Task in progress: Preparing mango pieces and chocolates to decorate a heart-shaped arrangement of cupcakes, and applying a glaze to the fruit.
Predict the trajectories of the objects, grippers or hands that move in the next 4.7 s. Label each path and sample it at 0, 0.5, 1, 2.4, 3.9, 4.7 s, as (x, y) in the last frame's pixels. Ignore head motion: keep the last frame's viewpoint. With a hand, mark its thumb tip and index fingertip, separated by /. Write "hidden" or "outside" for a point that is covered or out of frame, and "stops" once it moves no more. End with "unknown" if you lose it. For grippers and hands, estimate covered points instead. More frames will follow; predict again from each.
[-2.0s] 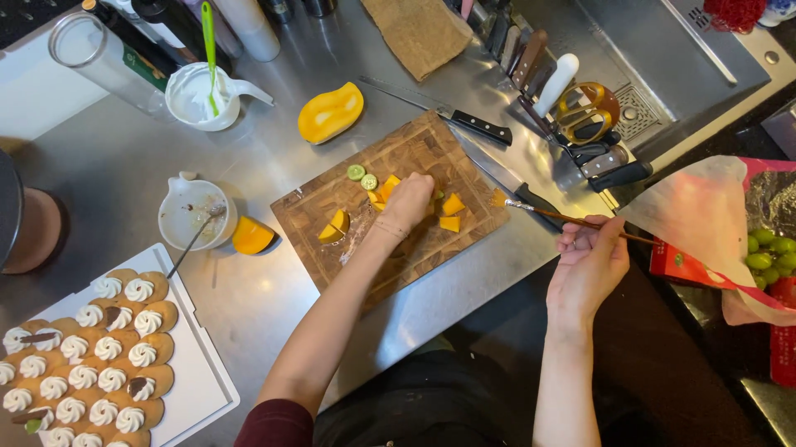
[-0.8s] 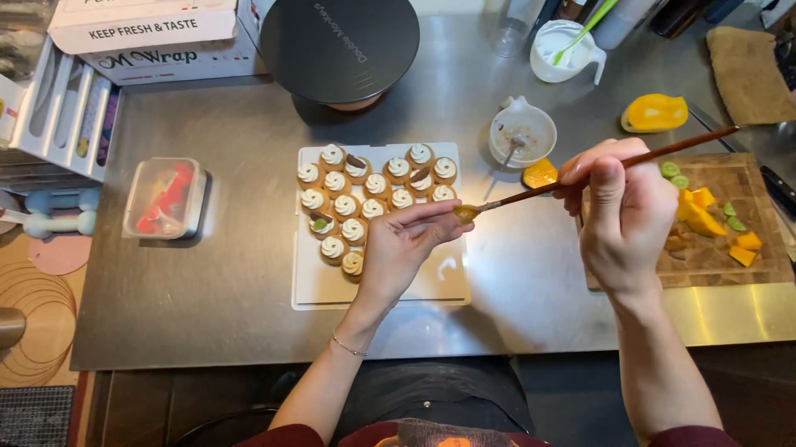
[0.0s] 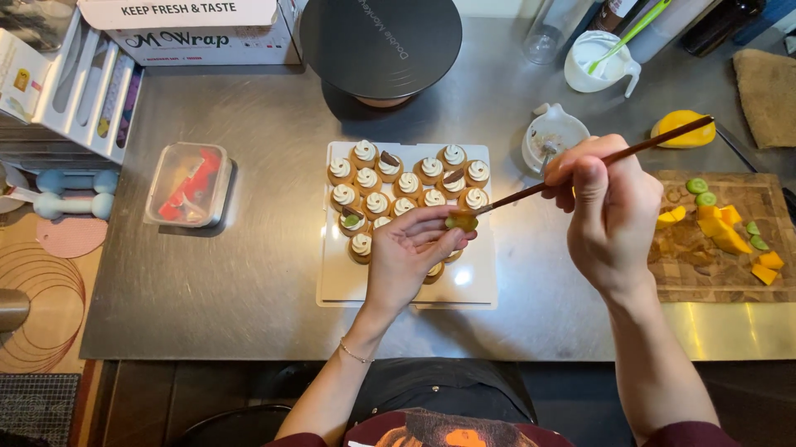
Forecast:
wooden-handled glaze brush: (585, 169) (558, 159) (605, 194) (792, 302) outside (652, 259)
green grape half: (460, 221) (451, 219) (380, 161) (398, 166) stops
green grape half: (751, 228) (751, 228) (751, 228) (751, 228) (741, 235) (517, 303)
left hand: (455, 232)/(454, 205) (434, 227)/(435, 207) (376, 163)/(372, 157) (434, 126)/(436, 113) (745, 244)/(743, 228) (518, 315)/(514, 296)
right hand: (597, 153)/(574, 173) (563, 144)/(547, 164) (633, 183)/(601, 200) outside outside (641, 243)/(629, 251)

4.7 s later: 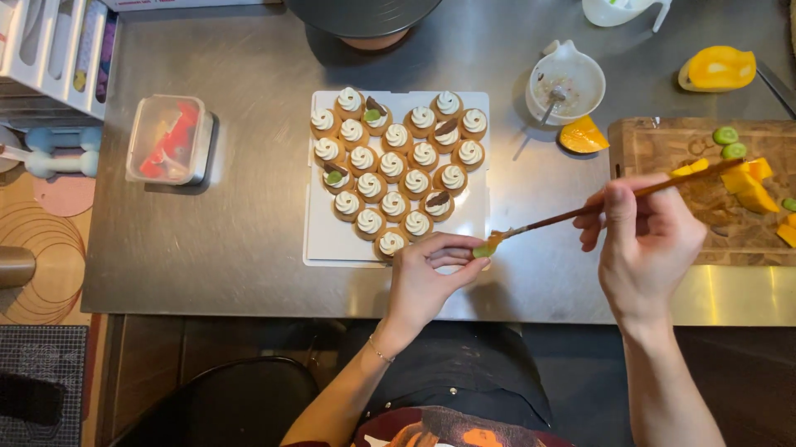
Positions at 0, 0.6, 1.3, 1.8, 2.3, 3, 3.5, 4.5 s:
wooden-handled glaze brush: (616, 200) (642, 246) (718, 262) outside outside (590, 95) (740, 74) (658, 126)
green grape half: (484, 250) (436, 200) (437, 207) stops
green grape half: (790, 204) (790, 204) (790, 204) (790, 204) (666, 228) (500, 261) (487, 196) (484, 204)
left hand: (482, 261)/(479, 242) (429, 205)/(433, 197) (421, 197)/(426, 184) (758, 202)/(761, 192) (758, 185)/(776, 171) (506, 272)/(494, 257) (481, 213)/(479, 190) (477, 221)/(482, 195)
right hand: (604, 183)/(595, 193) (668, 234)/(639, 245) (773, 267)/(723, 270) outside outside (590, 86)/(592, 92) (783, 51)/(723, 83) (632, 111)/(609, 140)

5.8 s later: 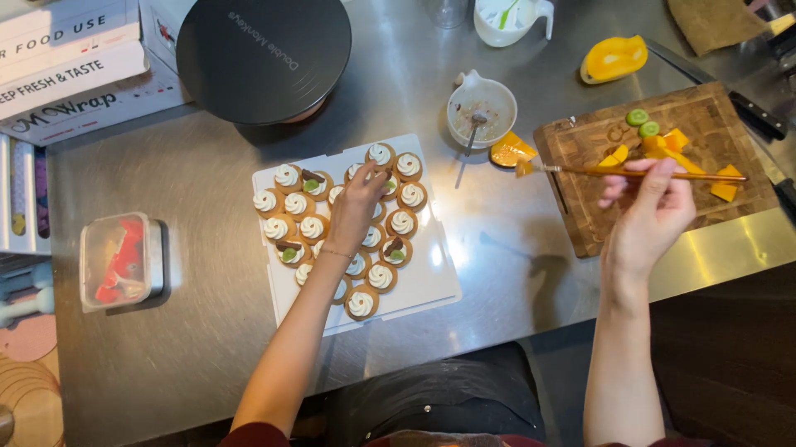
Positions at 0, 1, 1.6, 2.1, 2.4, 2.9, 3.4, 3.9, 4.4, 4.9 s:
wooden-handled glaze brush: (631, 173) (519, 107) outside outside outside (770, 168) (692, 187) (570, 185) (561, 231) (593, 178)
mango cube: (608, 161) (608, 161) (608, 161) (659, 192) (638, 203) (653, 201) (560, 235) (470, 281) (440, 271) (452, 251)
left hand: (383, 192)/(386, 177) (410, 247)/(405, 221) (613, 181)/(601, 164) (636, 203)/(639, 178) (613, 210)/(625, 188) (642, 218)/(626, 191) (557, 248)/(535, 213) (479, 284)/(463, 247) (457, 278)/(437, 239) (467, 262)/(443, 227)
right hand: (658, 158)/(625, 172) (515, 102)/(519, 107) outside outside outside (792, 160)/(763, 167) (704, 179)/(677, 182) (579, 169)/(561, 183) (554, 231)/(540, 225) (602, 168)/(581, 173)

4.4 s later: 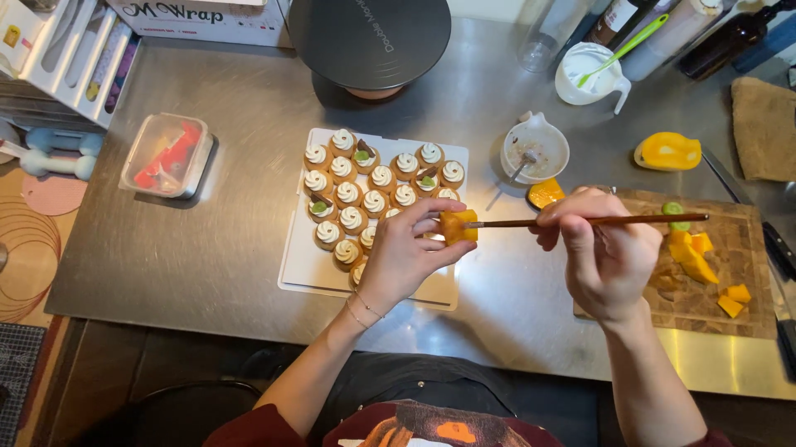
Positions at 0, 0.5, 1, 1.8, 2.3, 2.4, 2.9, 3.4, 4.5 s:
wooden-handled glaze brush: (578, 221) (620, 201) (593, 158) (590, 167) stops
mango cube: (459, 226) (472, 216) (435, 253) (357, 207) (344, 112) (345, 129) (344, 160) (346, 164) (347, 158)
left hand: (469, 247)/(463, 208) (482, 237)/(472, 201) (447, 266)/(432, 229) (367, 226)/(360, 176) (260, 187)/(246, 170) (259, 199)/(246, 184) (271, 208)/(262, 197) (272, 213)/(266, 203) (630, 247)/(628, 231)
right hand: (574, 214)/(562, 212) (632, 191)/(611, 195) (591, 151)/(600, 160) (367, 217)/(351, 198) (350, 118)/(358, 103) (350, 132)/(355, 116) (353, 165)/(351, 149) (354, 166)/(351, 150) (763, 295)/(771, 289)

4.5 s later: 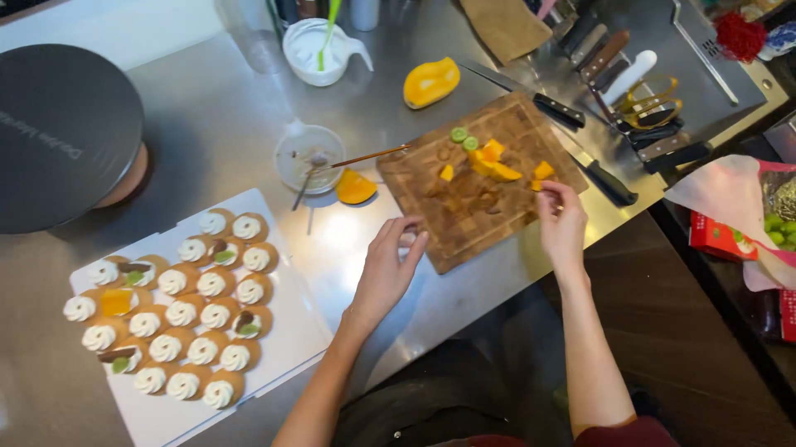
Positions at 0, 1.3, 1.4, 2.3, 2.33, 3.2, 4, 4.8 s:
wooden-handled glaze brush: (361, 159) (376, 162) (372, 147) (296, 319) (293, 325) (206, 440) (347, 241) (360, 156)
mango cube: (446, 173) (340, 259) (325, 274) (257, 305) (253, 309) (192, 385) (200, 361) (211, 351)
left hand: (419, 235)/(413, 219) (330, 265)/(342, 246) (314, 281)/(328, 260) (235, 328)/(258, 293) (232, 332)/(253, 296) (162, 414)/(195, 367) (181, 382)/(200, 342) (200, 374)/(195, 347)
right hand: (541, 195)/(545, 187) (383, 152)/(382, 158) (377, 136)/(370, 148) (309, 294)/(306, 301) (305, 302)/(303, 308) (230, 409)/(239, 396) (343, 224)/(330, 239) (374, 132)/(372, 169)

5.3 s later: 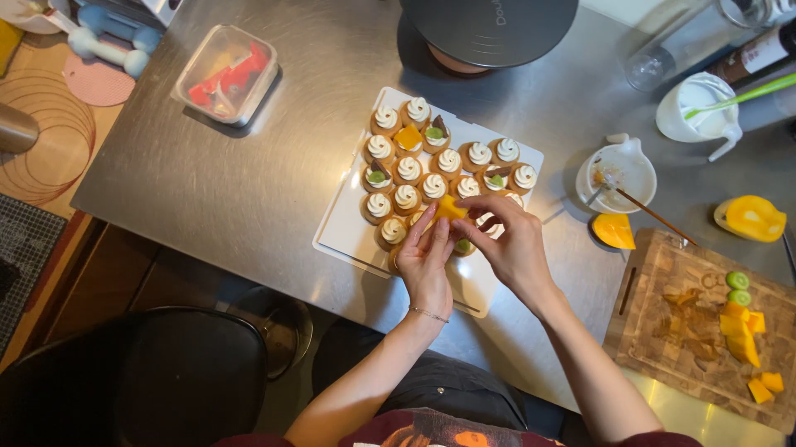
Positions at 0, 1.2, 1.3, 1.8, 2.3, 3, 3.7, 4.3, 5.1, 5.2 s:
wooden-handled glaze brush: (647, 210) (647, 210) (647, 210) (647, 210) (647, 210) (647, 210) (647, 210) (674, 203) (707, 285) (616, 305)
mango cube: (449, 211) (428, 181) (428, 181) (438, 189) stops
mango cube: (746, 351) (746, 351) (746, 351) (746, 351) (746, 351) (742, 342) (708, 361) (493, 318) (461, 253) (462, 250)
left hand: (441, 223)/(436, 204) (340, 213)/(340, 201) (339, 215)/(340, 202) (354, 218)/(355, 204) (586, 263)/(600, 256) (644, 333)/(645, 320) (710, 330)/(731, 367) (495, 305)/(511, 298) (445, 249)/(473, 233) (443, 248)/(472, 232)
right hand: (460, 222)/(462, 200) (434, 186)/(432, 175) (435, 186)/(432, 174) (465, 183)/(468, 159) outside (743, 350)/(774, 340) (761, 392)/(779, 378) (689, 202)/(672, 202) (774, 308)/(717, 291) (675, 323)/(633, 299)

